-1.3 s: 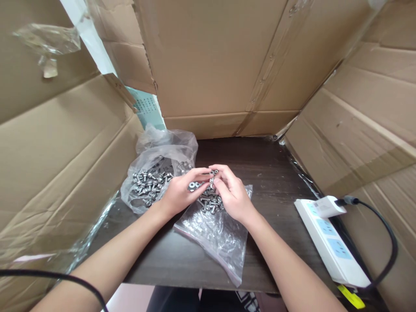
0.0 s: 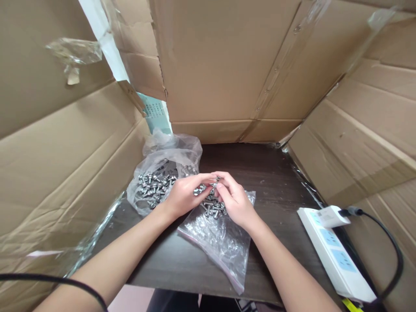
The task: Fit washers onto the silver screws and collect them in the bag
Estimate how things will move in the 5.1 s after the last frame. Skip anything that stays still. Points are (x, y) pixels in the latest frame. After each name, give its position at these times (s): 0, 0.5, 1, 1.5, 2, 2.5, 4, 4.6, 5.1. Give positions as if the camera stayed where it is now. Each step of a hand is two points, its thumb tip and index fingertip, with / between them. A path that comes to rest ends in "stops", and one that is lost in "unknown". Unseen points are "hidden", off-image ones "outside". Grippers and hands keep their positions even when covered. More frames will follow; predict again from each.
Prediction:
silver screw with washer: (214, 185) (213, 184) (213, 185) (207, 181) hidden hidden hidden hidden hidden
left hand: (211, 187)/(215, 178) (210, 187)/(214, 177) (210, 187)/(214, 178) (205, 183)/(205, 181) (177, 166)/(170, 174) (205, 190)/(202, 188) (209, 186)/(208, 189) (210, 185)/(208, 186) (210, 184)/(208, 185)
right hand: (218, 185)/(210, 176) (217, 184)/(211, 176) (217, 185)/(210, 176) (218, 182)/(213, 174) (217, 187)/(212, 188) (219, 189)/(213, 188) (223, 194)/(220, 195) (221, 197)/(219, 197) (221, 192)/(216, 191)

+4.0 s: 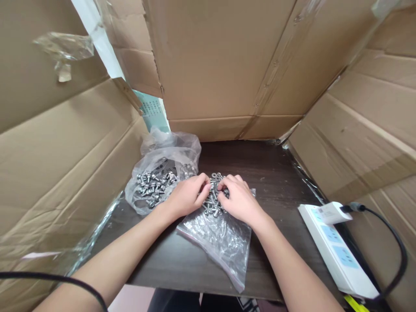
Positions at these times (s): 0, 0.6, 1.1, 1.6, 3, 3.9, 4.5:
silver screw: hidden (210, 183) (210, 182) (212, 183) (201, 165) (200, 168) (207, 173)
left hand: (208, 184)/(207, 188) (209, 183)/(207, 184) (209, 182)/(207, 184) (211, 185)/(210, 185) (201, 166)/(200, 167) (204, 172)/(201, 166) (204, 176)/(210, 171)
right hand: (222, 192)/(220, 193) (221, 195)/(218, 195) (221, 190)/(216, 189) (222, 181)/(217, 182) (216, 188)/(211, 188) (208, 177)/(208, 178) (214, 173)/(213, 174)

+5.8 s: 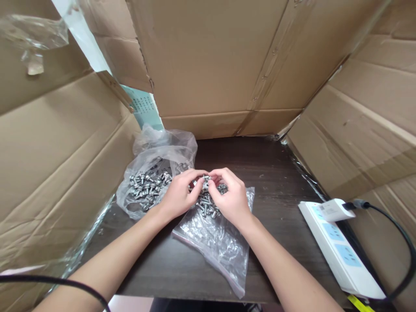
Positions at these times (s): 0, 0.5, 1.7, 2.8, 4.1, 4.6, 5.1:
left hand: (203, 179)/(209, 175) (203, 180)/(210, 175) (204, 182)/(214, 172) (198, 176)/(203, 158) (204, 182)/(208, 177) (206, 185)/(210, 181) (206, 186)/(207, 182)
right hand: (212, 180)/(208, 178) (212, 180)/(205, 177) (211, 181)/(206, 176) (207, 182)/(208, 183) (210, 178)/(212, 191) stops

